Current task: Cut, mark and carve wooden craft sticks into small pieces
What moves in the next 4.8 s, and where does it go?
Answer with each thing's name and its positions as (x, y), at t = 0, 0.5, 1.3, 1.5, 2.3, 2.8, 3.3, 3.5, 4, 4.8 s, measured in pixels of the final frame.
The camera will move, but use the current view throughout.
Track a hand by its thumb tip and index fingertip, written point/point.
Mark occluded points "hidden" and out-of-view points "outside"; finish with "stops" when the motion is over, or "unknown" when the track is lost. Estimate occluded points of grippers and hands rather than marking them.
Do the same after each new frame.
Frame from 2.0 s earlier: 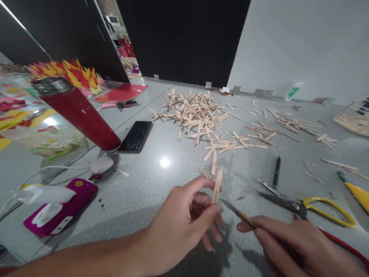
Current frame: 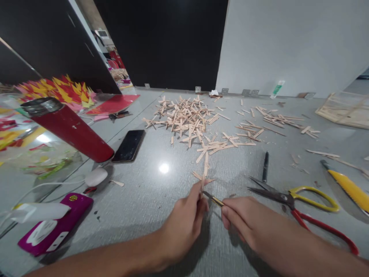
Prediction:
wooden craft stick: (202, 187) (198, 184) (211, 192) (204, 190) (212, 197) (206, 188) (208, 189) (212, 173) (206, 182) (207, 185)
slim gold craft knife: (222, 204) (219, 199) (230, 198) (218, 200) (231, 203) (220, 196) (226, 195) (228, 178) (215, 196) (216, 198)
left hand: (205, 197)/(210, 184) (202, 195)/(206, 182) (211, 203)/(217, 185) (208, 202)/(212, 182) (212, 211)/(213, 179) (206, 200)/(207, 171) (210, 202)/(209, 172) (207, 194)/(194, 165) (204, 194)/(203, 213) (205, 197)/(202, 214)
right hand: (228, 216)/(223, 228) (217, 204)/(219, 216) (228, 200)/(238, 213) (216, 210)/(226, 216) (228, 206)/(240, 218) (213, 198)/(225, 212) (222, 189)/(231, 207) (223, 178)/(231, 196) (207, 203)/(217, 216) (213, 202)/(223, 215)

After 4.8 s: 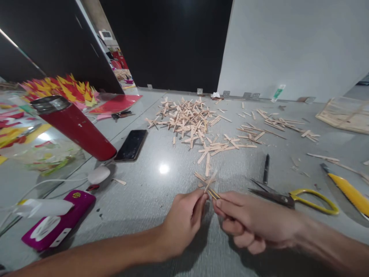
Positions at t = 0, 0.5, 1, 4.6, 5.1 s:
wooden craft stick: (208, 185) (215, 203) (229, 247) (241, 187) (241, 184)
slim gold craft knife: (217, 198) (251, 225) outside outside outside
left hand: (206, 196)/(204, 213) (228, 211)/(223, 194) (234, 264)/(231, 253) (239, 206)/(249, 207) (245, 197)/(247, 208)
right hand: (214, 202)/(224, 215) (227, 221)/(242, 247) (262, 272)/outside unknown

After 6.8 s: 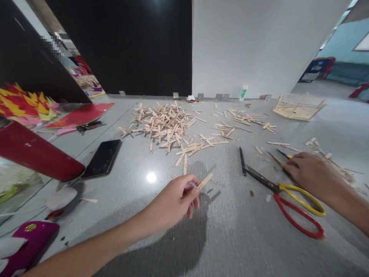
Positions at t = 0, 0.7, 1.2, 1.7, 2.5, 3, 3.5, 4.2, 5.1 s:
wooden craft stick: (202, 185) (211, 182) (212, 185) (211, 184) (206, 180) (203, 181) (204, 178) (206, 174) (209, 195)
slim gold craft knife: (288, 171) (245, 192) (243, 194) (242, 193) (226, 207) (223, 207) (223, 207) (228, 198) (228, 209)
left hand: (201, 190)/(201, 194) (209, 185)/(209, 196) (205, 192)/(207, 206) (205, 189)/(212, 192) (207, 179)/(206, 191) (208, 178)/(201, 191) (207, 176)/(201, 193) (210, 182)/(213, 197) (220, 190)/(226, 211)
right hand: (287, 163)/(287, 171) (290, 219)/(254, 193) (294, 223)/(254, 195) (263, 205)/(243, 190) (228, 213)/(238, 233) (225, 212)/(237, 234) (229, 214)/(227, 229) (228, 204)/(240, 225) (224, 206)/(222, 226)

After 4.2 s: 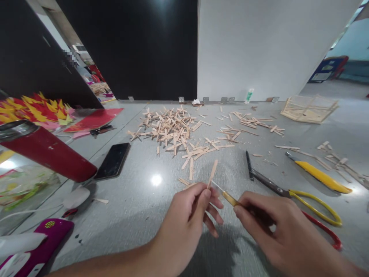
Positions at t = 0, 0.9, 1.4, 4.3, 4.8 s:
wooden craft stick: (212, 178) (215, 200) (212, 191) (208, 189) (211, 188)
slim gold craft knife: (235, 203) (235, 214) (238, 212) (257, 192) (259, 194)
left hand: (216, 186)/(220, 201) (227, 195)/(232, 216) (226, 195)/(226, 205) (217, 191)/(211, 191) (215, 193)/(212, 205)
right hand: (234, 209)/(247, 231) (230, 211)/(228, 232) (230, 212)/(234, 237) (245, 189)/(245, 198) (257, 163)/(260, 171)

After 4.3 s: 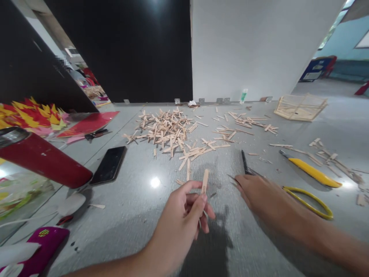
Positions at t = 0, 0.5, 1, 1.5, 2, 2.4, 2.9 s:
left hand: (212, 191)/(207, 191) (210, 193)/(208, 204) (206, 193)/(206, 193) (207, 195)/(204, 202) (208, 195)/(203, 197) stops
right hand: (241, 187)/(241, 197) (252, 161)/(255, 169) (274, 161)/(268, 163) (263, 176)/(257, 177) (269, 179)/(271, 187) (256, 193)/(247, 196) unknown

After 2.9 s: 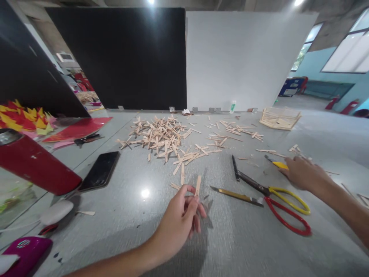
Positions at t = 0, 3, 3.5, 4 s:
wooden craft stick: (197, 191) (205, 199) (206, 198) (215, 187)
left hand: (203, 194)/(199, 198) (210, 198)/(210, 210) (212, 197)/(205, 187) (197, 183)/(203, 185)

